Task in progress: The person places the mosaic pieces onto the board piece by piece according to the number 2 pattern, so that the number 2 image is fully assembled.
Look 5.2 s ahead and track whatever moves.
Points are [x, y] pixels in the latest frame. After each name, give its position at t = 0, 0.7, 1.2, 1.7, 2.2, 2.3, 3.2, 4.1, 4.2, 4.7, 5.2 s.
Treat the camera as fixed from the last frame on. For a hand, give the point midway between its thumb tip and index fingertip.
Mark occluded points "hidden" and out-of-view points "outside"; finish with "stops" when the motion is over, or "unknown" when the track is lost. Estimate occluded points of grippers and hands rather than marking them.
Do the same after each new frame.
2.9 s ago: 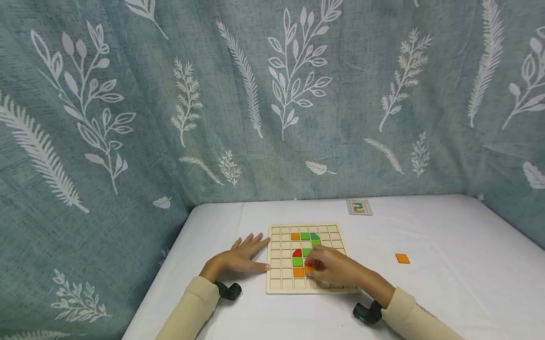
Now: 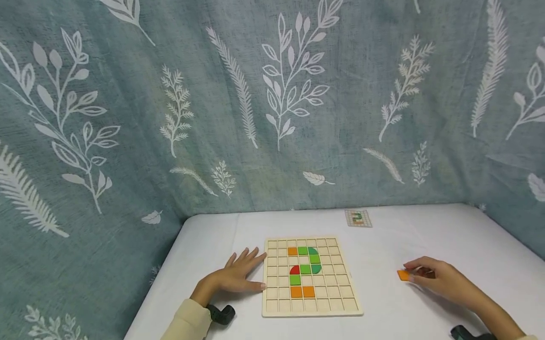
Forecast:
orange square mosaic tile: [404, 275] [402, 273] [362, 260] [339, 268] [328, 280] [326, 280] [321, 289] stops
right hand: [407, 269] [399, 272] [364, 258] [342, 266] [329, 278] [328, 279] [322, 287] stops

